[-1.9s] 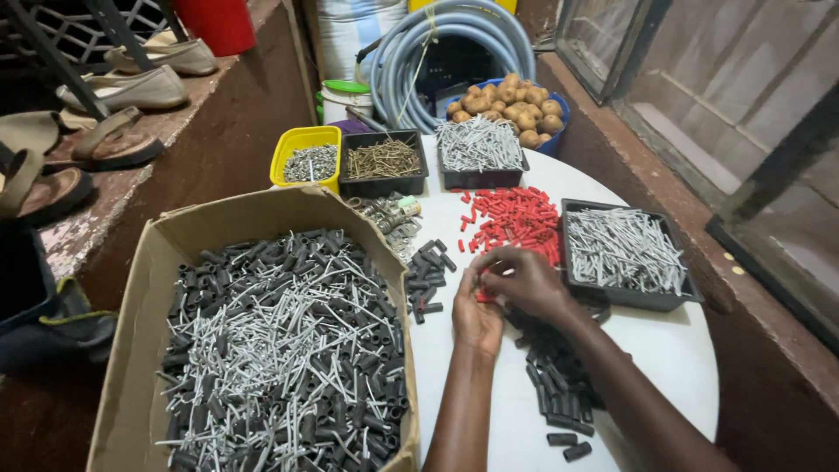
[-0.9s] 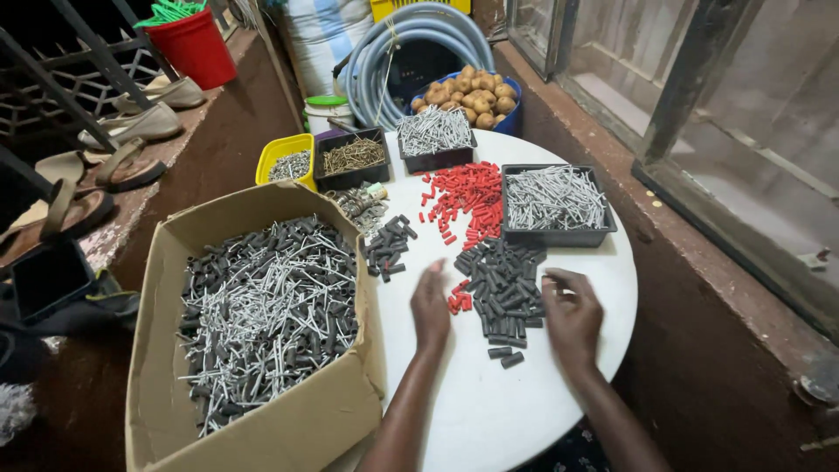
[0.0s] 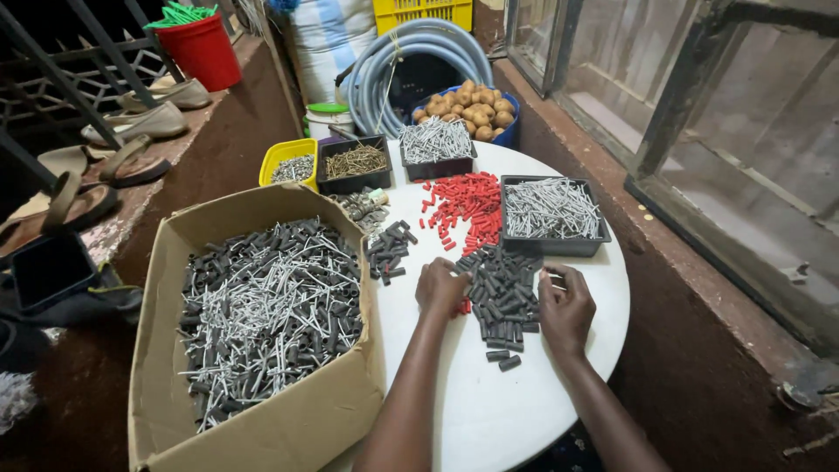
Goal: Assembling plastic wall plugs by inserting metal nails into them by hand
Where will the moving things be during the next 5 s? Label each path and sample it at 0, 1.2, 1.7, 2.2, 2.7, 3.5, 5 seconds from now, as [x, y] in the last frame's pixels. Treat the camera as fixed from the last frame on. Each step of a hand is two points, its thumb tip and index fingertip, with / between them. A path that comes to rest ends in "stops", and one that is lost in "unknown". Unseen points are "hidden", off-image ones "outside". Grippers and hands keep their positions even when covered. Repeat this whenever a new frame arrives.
black plastic plug sleeve: [461, 271] [458, 291] [442, 286] [390, 273] hidden hidden hidden
red plastic insert: hidden hidden hidden hidden hidden [519, 292] [482, 284]
left hand: [471, 277]/[454, 271] [450, 287]/[454, 292] [431, 281]/[442, 279] [406, 293]/[395, 285] [425, 285]/[416, 281] [466, 276]/[449, 259] [470, 296]/[472, 287]
right hand: [548, 277]/[548, 268] [466, 284]/[470, 275] [435, 301]/[445, 277] [386, 263]/[393, 249] [448, 261]/[448, 243] [523, 289]/[525, 282] [490, 282]/[491, 271]

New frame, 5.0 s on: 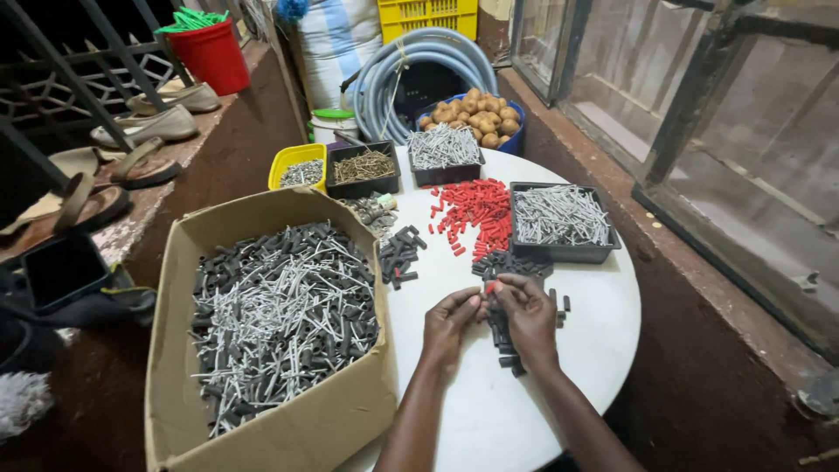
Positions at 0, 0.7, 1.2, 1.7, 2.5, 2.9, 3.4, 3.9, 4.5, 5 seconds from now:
red plastic insert: [490, 287] [482, 298] hidden hidden [474, 301] [471, 299] [400, 269] hidden hidden hidden
black plastic plug sleeve: [481, 295] [476, 301] [480, 297] [481, 299] [483, 303] [477, 299] [403, 263] hidden hidden hidden
red plastic insert: hidden hidden hidden hidden hidden hidden hidden hidden [467, 307] [507, 308]
left hand: [479, 299]/[480, 289] [474, 296]/[481, 298] [476, 293]/[480, 294] [469, 292]/[469, 283] [485, 302]/[484, 286] [469, 294]/[471, 282] [433, 297]/[422, 281] [445, 299]/[432, 279] [447, 308]/[448, 290] [458, 297]/[459, 283]
right hand: [499, 285]/[500, 274] [485, 290]/[487, 279] [483, 294]/[484, 288] [461, 319]/[468, 292] [474, 329]/[480, 301] [462, 318]/[470, 291] [404, 251]/[407, 243] [436, 249]/[437, 244] [468, 316]/[467, 306] [534, 278]/[536, 270]

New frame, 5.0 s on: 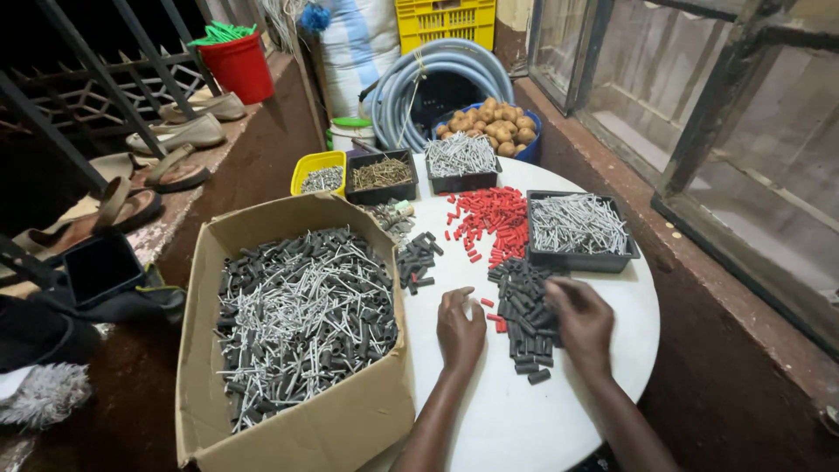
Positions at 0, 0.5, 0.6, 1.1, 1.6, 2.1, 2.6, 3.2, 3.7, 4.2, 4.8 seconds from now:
red plastic insert: [522, 317] [571, 318] [571, 317] [576, 319] [581, 308] [495, 296] [485, 304] [468, 314] [455, 322] hidden hidden
black plastic plug sleeve: hidden hidden hidden hidden hidden [480, 306] [478, 307] [463, 305] [455, 310] [458, 276] [432, 271]
left hand: [473, 305]/[474, 292] [481, 276]/[487, 280] [483, 271]/[486, 270] [495, 271]/[479, 270] [498, 275]/[484, 271] [474, 304]/[483, 300] [476, 304]/[485, 298] [457, 292]/[474, 285] [435, 292]/[463, 284] [435, 295]/[440, 289] [434, 300]/[439, 290]
right hand: [549, 288]/[551, 280] [577, 308]/[579, 302] [577, 308]/[580, 300] [582, 312]/[587, 303] [583, 315]/[589, 300] [504, 295]/[506, 288] [498, 300]/[499, 294] [461, 324]/[469, 293] [462, 334]/[460, 299] [456, 290]/[459, 266] [430, 280]/[434, 268]

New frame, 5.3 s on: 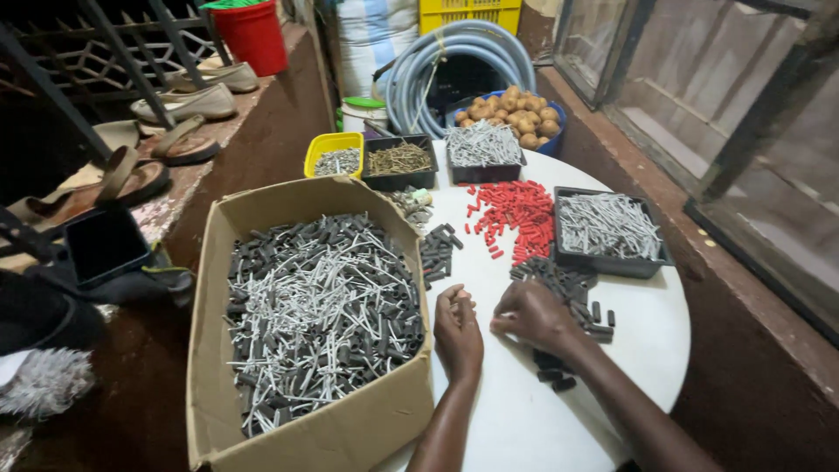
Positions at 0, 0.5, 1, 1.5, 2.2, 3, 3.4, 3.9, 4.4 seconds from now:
red plastic insert: [530, 315] [563, 308] [597, 301] [541, 306] [522, 312] hidden hidden hidden hidden
black plastic plug sleeve: hidden hidden [516, 290] [516, 311] [510, 308] [511, 304] [488, 295] [442, 277] hidden
left hand: [461, 294]/[462, 286] [503, 306]/[499, 294] [532, 296]/[525, 294] [507, 312]/[511, 303] [499, 304]/[508, 304] [507, 305]/[512, 304] [457, 298]/[454, 295] [457, 302]/[438, 290] [485, 314]/[477, 297]
right hand: [491, 324]/[492, 315] [586, 295]/[588, 287] [596, 307]/[599, 299] [547, 311]/[548, 291] [527, 317]/[531, 305] [506, 323]/[515, 293] [481, 310]/[489, 286] [445, 289]/[442, 273] [517, 309]/[517, 301]

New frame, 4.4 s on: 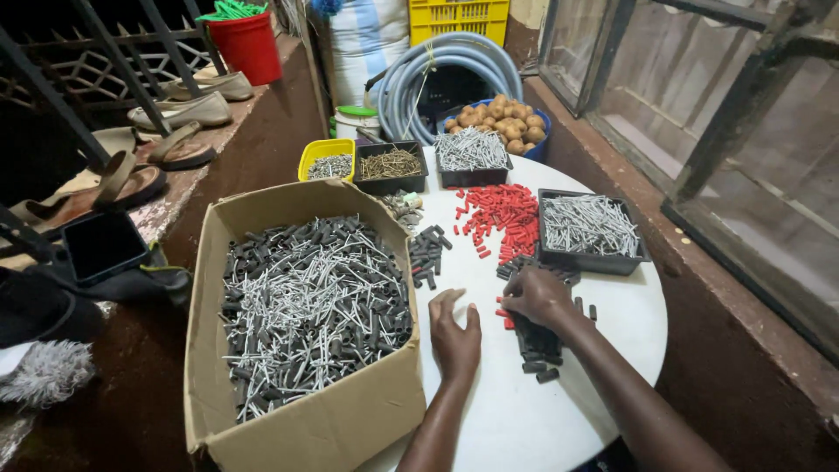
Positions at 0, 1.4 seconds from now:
red plastic insert: [499, 300] [555, 297]
right hand: [503, 304]/[503, 297] [562, 299]/[562, 294]

